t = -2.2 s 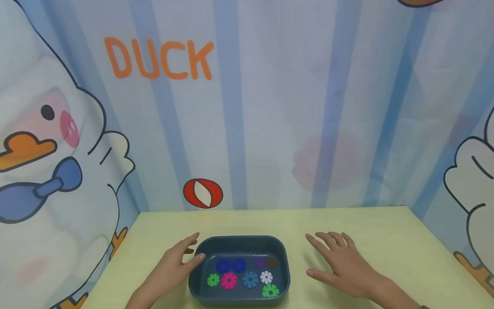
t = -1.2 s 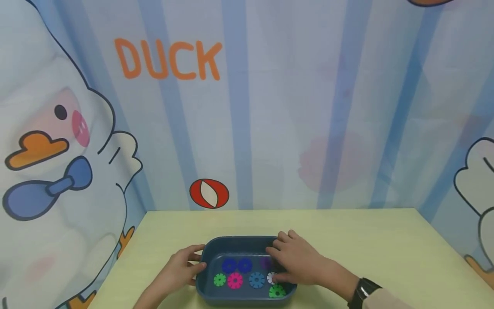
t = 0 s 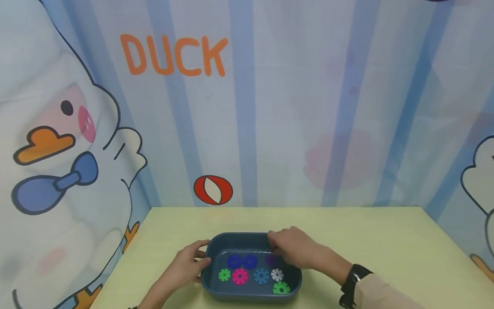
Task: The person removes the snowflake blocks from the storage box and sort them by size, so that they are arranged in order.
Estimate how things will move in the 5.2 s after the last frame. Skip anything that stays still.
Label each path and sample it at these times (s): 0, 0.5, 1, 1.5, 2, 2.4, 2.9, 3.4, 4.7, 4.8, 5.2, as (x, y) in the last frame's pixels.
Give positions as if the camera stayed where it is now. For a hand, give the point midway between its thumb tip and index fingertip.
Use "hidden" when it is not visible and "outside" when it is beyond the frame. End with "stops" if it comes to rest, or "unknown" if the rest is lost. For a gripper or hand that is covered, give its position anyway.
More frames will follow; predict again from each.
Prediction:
small brown snowflake block: hidden (301, 240) (313, 253) (309, 258) stops
small white snowflake block: (277, 275) (277, 275) (277, 275) (277, 275) (277, 275) (277, 275) (277, 275) (277, 275) (275, 273) (275, 272) (272, 261)
right hand: (272, 243) (296, 234) (306, 246) (301, 251) (300, 246) (287, 238) (273, 251) (270, 265) (270, 261) (271, 261) (267, 253)

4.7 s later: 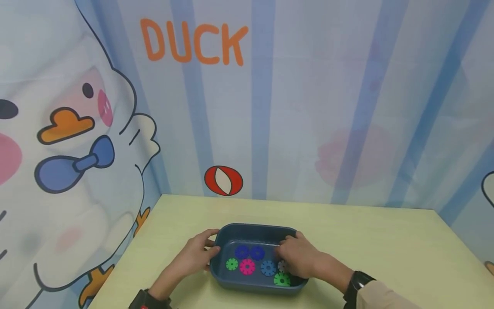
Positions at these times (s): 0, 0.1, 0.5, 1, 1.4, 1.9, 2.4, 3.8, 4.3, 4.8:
small white snowflake block: (283, 267) (283, 267) (281, 255) (299, 242) (315, 243) (328, 251) (330, 255) hidden (332, 257) (332, 257)
right hand: (278, 255) (278, 255) (275, 247) (293, 235) (308, 235) (321, 243) (322, 247) (273, 234) (276, 241) (277, 244)

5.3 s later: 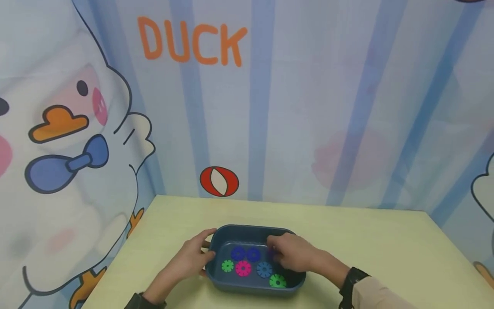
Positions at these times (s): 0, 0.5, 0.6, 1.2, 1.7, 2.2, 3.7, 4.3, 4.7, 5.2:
small purple snowflake block: (273, 252) (286, 245) (289, 242) (317, 244) (333, 254) (338, 258) hidden hidden (337, 261) (337, 261)
right hand: (270, 247) (280, 238) (284, 236) (311, 235) (323, 243) (328, 248) (278, 229) (247, 236) (233, 249) (228, 255)

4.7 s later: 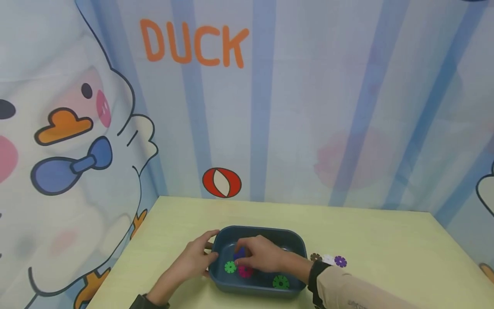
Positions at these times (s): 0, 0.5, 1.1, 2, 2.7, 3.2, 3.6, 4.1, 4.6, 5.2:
small green snowflake block: (230, 267) (230, 267) (230, 268) (232, 269) (263, 257) (285, 243) (297, 240) (315, 246) (329, 251) (349, 256)
right hand: (235, 250) (231, 256) (233, 261) (232, 260) (257, 251) (278, 237) (291, 233) (308, 237) (319, 241) (337, 247)

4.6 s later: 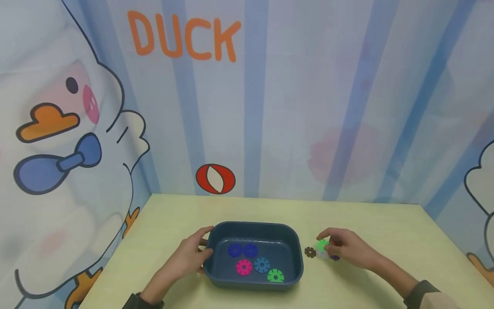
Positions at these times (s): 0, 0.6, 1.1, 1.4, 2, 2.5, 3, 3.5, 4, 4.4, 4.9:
small green snowflake block: (323, 245) (342, 250) (347, 252) (346, 254) hidden hidden (345, 255) stops
large green snowflake block: (276, 276) (276, 276) (276, 276) (276, 276) (276, 276) (276, 276) (276, 276) (274, 274) (273, 271) (274, 259) (292, 248)
right hand: (314, 236) (331, 241) (334, 243) (334, 245) (314, 234) (287, 235) (267, 256) (270, 266) (270, 265) (267, 255) (285, 240)

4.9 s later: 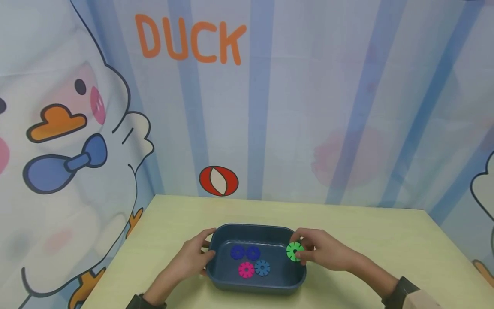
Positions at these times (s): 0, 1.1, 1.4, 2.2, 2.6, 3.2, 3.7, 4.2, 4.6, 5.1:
large green snowflake block: (295, 251) (328, 253) (340, 256) (361, 257) stops
right hand: (288, 243) (319, 242) (329, 244) (349, 245) (351, 248) (350, 248) (349, 245) (328, 238) (312, 237) (287, 238)

